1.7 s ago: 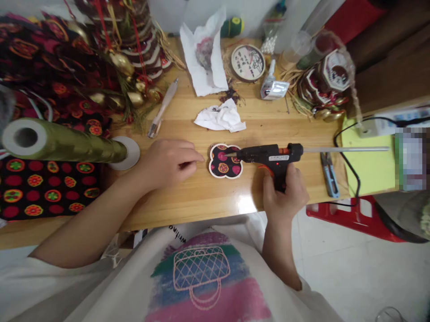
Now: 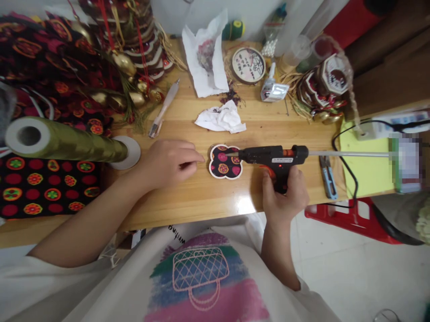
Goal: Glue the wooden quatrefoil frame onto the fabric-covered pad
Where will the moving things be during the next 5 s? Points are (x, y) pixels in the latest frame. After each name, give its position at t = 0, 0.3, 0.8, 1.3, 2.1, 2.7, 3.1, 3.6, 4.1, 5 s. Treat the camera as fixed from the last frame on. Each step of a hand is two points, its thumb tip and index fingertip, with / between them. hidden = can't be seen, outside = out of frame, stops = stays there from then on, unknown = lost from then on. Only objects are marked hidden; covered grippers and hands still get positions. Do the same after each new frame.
black hot glue gun with orange trigger: (278, 160) (277, 159) (278, 160) (278, 159) (278, 157) (276, 154) (274, 153) stops
right hand: (266, 172)/(283, 159) (265, 171)/(283, 160) (264, 170)/(284, 158) (264, 171)/(283, 159) (254, 170)/(279, 161) (253, 169)/(274, 160) (252, 169)/(274, 156) stops

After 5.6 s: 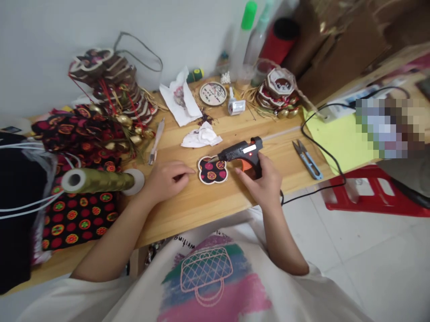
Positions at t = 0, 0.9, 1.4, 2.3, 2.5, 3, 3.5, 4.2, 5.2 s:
left hand: (186, 173)/(195, 176) (186, 170)/(196, 167) (187, 169)/(197, 168) (178, 160)/(186, 162) (179, 158)/(185, 163) (179, 170)/(177, 171) (174, 164)/(174, 168) (162, 185)/(162, 173) (197, 208)/(189, 182)

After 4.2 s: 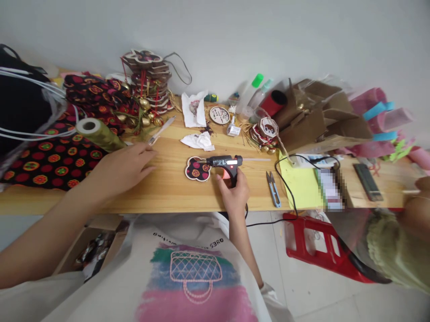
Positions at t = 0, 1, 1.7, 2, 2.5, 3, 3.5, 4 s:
left hand: (151, 164)/(154, 156) (173, 194)/(175, 172) (179, 203)/(181, 178) (179, 214)/(182, 187) (178, 220)/(185, 194) (171, 216)/(182, 212) (169, 216)/(183, 216) (161, 191)/(151, 197)

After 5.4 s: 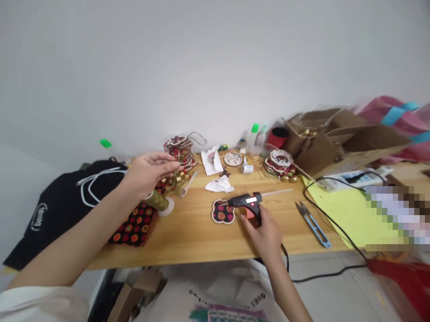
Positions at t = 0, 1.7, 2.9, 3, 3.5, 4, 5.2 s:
black hot glue gun with orange trigger: (249, 202) (247, 202) (251, 201) (251, 201) (258, 201) (269, 209) (259, 214)
left hand: (184, 165)/(172, 161) (216, 138)/(212, 139) (218, 189)/(216, 176) (226, 237)/(231, 233) (244, 264)/(255, 253) (241, 266)/(254, 254) (240, 263)/(255, 255)
right hand: (243, 214)/(254, 205) (242, 214)/(252, 204) (242, 213)/(256, 204) (242, 213)/(256, 204) (245, 213)/(260, 207) (252, 218)/(268, 213) (254, 225)/(260, 212)

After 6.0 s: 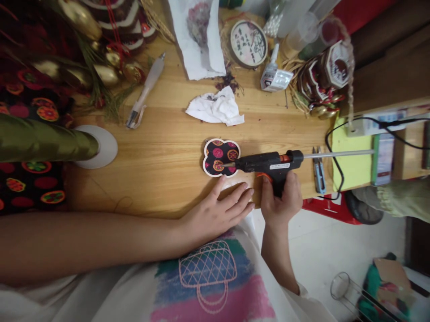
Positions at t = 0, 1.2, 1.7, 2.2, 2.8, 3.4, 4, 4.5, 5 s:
right hand: (266, 177)/(278, 166) (267, 178)/(276, 171) (262, 178)/(276, 170) (257, 176)/(275, 170) (264, 178)/(276, 172) (267, 178)/(274, 176) (267, 180)/(275, 177) (267, 179)/(275, 176) (260, 176)/(275, 170)

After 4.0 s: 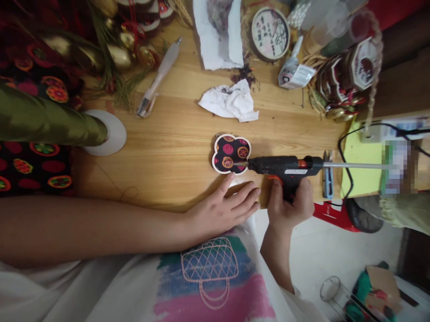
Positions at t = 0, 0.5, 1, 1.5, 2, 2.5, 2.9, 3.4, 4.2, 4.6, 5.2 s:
right hand: (274, 180)/(284, 178) (275, 179)/(283, 177) (268, 176)/(285, 171) (260, 178)/(287, 169) (260, 177)/(291, 166) (261, 177)/(290, 167) (261, 176)/(287, 168) (261, 176)/(288, 167) stops

